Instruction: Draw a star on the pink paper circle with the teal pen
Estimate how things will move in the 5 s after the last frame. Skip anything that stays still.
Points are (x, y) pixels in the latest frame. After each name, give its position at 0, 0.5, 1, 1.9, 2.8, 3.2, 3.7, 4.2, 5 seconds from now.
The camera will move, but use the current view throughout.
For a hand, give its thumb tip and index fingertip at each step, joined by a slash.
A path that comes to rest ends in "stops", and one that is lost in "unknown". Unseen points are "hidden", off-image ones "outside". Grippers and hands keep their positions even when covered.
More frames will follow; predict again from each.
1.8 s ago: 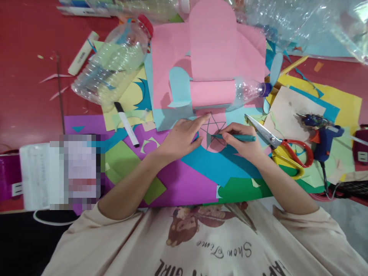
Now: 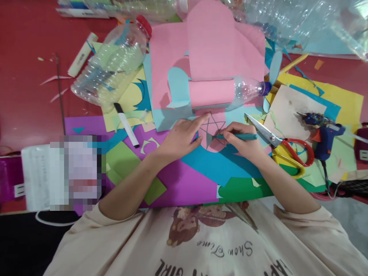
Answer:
teal pen: (237, 136) (237, 136) (246, 131) (237, 135) (240, 133) (238, 132) (234, 131) (237, 129) (234, 131)
right hand: (224, 134)/(223, 139) (225, 134)/(224, 140) (233, 126)/(226, 129) (219, 132)/(219, 139) (223, 128)/(222, 134) (215, 128)/(224, 137) (215, 128)/(226, 136) (216, 126)/(226, 136) (214, 129)/(225, 138)

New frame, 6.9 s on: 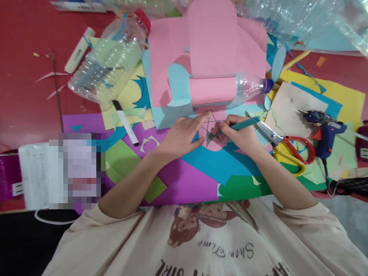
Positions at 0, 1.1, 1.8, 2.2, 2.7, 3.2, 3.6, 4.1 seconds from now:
right hand: (218, 123)/(228, 134) (219, 132)/(226, 139) (218, 124)/(227, 134) (218, 124)/(228, 133) (220, 129)/(230, 135) (219, 131)/(226, 139) (223, 122)/(232, 133) (219, 124)/(228, 134)

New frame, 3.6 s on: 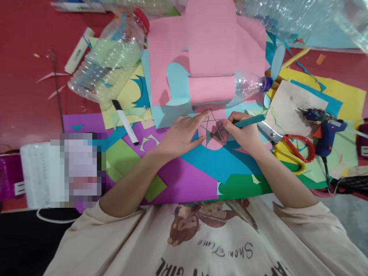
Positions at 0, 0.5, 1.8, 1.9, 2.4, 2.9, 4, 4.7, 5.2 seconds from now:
teal pen: (244, 123) (238, 125) (235, 127) (235, 127) (240, 124) (238, 124) (238, 123) (245, 127) (237, 127)
right hand: (222, 121)/(231, 131) (218, 123)/(227, 132) (218, 131)/(226, 139) (219, 131)/(227, 138) (217, 121)/(224, 129) (218, 124)/(227, 133) (219, 127)/(229, 134) (223, 123)/(228, 127) (216, 124)/(228, 132)

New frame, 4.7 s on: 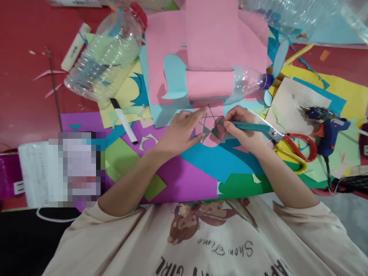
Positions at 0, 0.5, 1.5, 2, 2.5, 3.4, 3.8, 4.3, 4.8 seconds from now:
teal pen: (246, 126) (238, 126) (237, 127) (240, 125) (236, 127) (237, 127) (248, 122) (234, 126) (230, 127)
right hand: (223, 122)/(228, 125) (216, 123)/(228, 131) (218, 124)/(228, 131) (220, 122)/(230, 131) (220, 131)/(233, 135) (220, 130)/(234, 133) (224, 116)/(229, 126) (217, 125)/(222, 126) (215, 126)/(220, 129)

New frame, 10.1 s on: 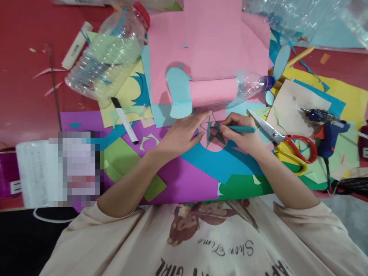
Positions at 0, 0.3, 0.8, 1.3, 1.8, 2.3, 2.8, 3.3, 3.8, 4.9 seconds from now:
right hand: (219, 127)/(225, 132) (220, 131)/(225, 134) (222, 122)/(227, 127) (220, 131)/(226, 136) (221, 127)/(226, 132) (221, 129)/(227, 134) (222, 131)/(228, 135) (222, 126)/(219, 128) (219, 124)/(217, 131) (221, 125)/(225, 134)

